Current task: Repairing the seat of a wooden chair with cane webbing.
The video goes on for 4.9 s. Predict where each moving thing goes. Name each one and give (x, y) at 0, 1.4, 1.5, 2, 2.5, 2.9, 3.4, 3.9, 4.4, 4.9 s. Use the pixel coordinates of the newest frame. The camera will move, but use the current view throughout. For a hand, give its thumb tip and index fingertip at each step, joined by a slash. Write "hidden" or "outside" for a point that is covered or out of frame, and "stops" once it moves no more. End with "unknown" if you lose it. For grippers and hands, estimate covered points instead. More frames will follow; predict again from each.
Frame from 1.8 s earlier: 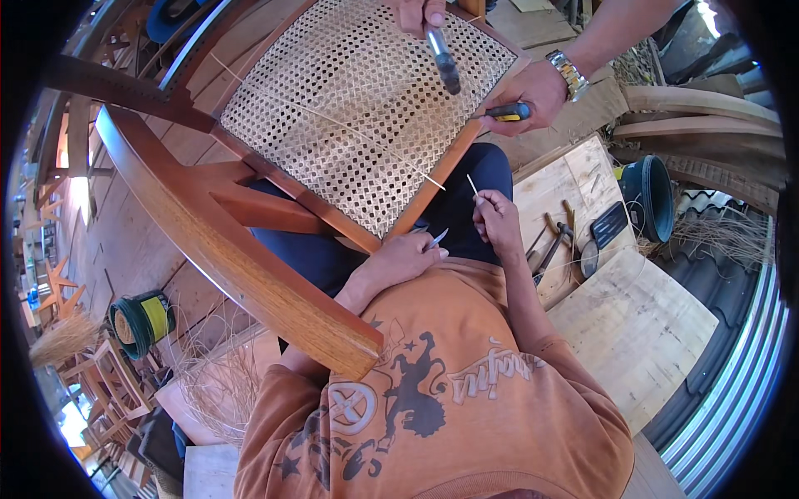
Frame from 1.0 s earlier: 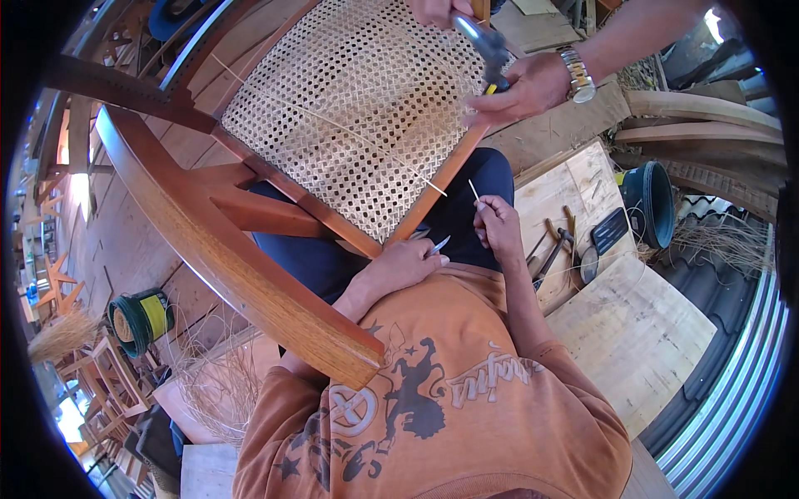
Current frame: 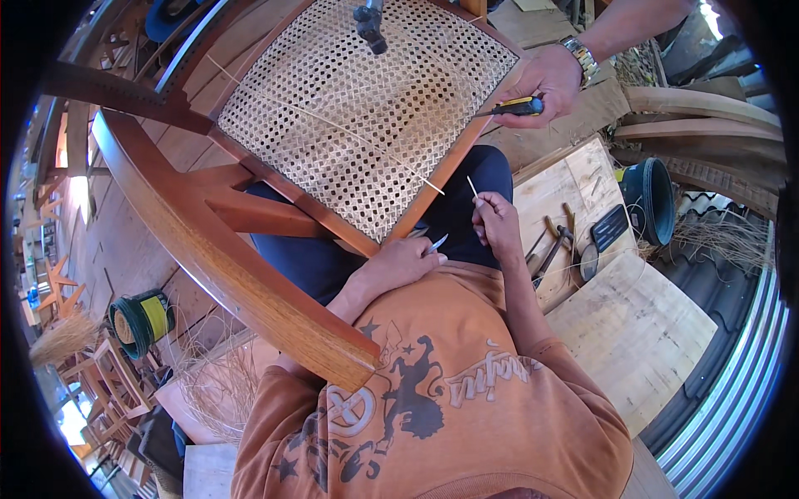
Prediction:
small metal knife: (433, 247) (433, 248) (433, 247) (433, 246) (433, 247) (433, 249) (396, 217) (391, 206) (421, 204) (417, 206)
thin cane strand: (474, 191) (474, 190) (474, 190) (474, 190) (474, 189) (477, 190) (423, 228) (432, 223) (451, 213) (445, 208)
left hand: (441, 256)/(425, 259) (441, 257)/(424, 260) (442, 257)/(425, 260) (441, 256)/(423, 259) (441, 257)/(424, 260) (441, 259)/(424, 260) (418, 217)/(422, 213) (414, 206)/(419, 209) (448, 202)/(448, 196) (433, 201)/(435, 192)
right hand: (479, 200)/(472, 201) (478, 199)/(473, 200) (477, 200)/(472, 201) (477, 200)/(472, 201) (478, 200)/(472, 201) (482, 200)/(475, 199) (433, 235)/(427, 229) (437, 228)/(431, 223) (454, 218)/(447, 214) (449, 215)/(444, 209)

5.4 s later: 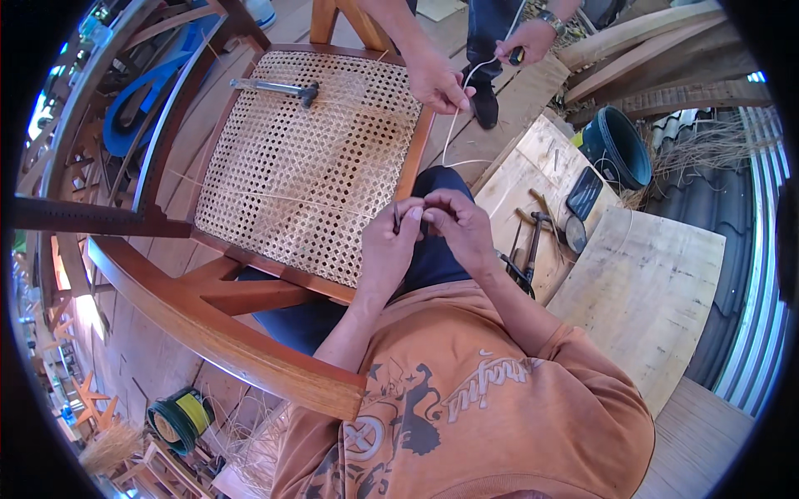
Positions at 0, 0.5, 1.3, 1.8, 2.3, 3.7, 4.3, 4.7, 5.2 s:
small metal knife: (397, 221) (404, 194) (388, 216) (382, 234) (375, 239) (378, 240) (383, 233) (383, 233) (377, 237)
thin cane strand: (424, 210) (425, 185) (429, 206) (431, 209) (427, 209) (425, 207) (425, 210) (427, 208) (437, 204)
left hand: (417, 210)/(422, 205) (414, 185)/(410, 185) (405, 208)/(405, 215) (394, 229)/(398, 238) stops
right hand: (426, 213)/(424, 202) (431, 192)/(427, 183) (434, 208)/(427, 190) (435, 206)/(436, 201) (433, 213)/(435, 212) (430, 209)/(431, 206) (428, 209)/(429, 208) (430, 209)/(430, 206) (440, 203)/(442, 202)

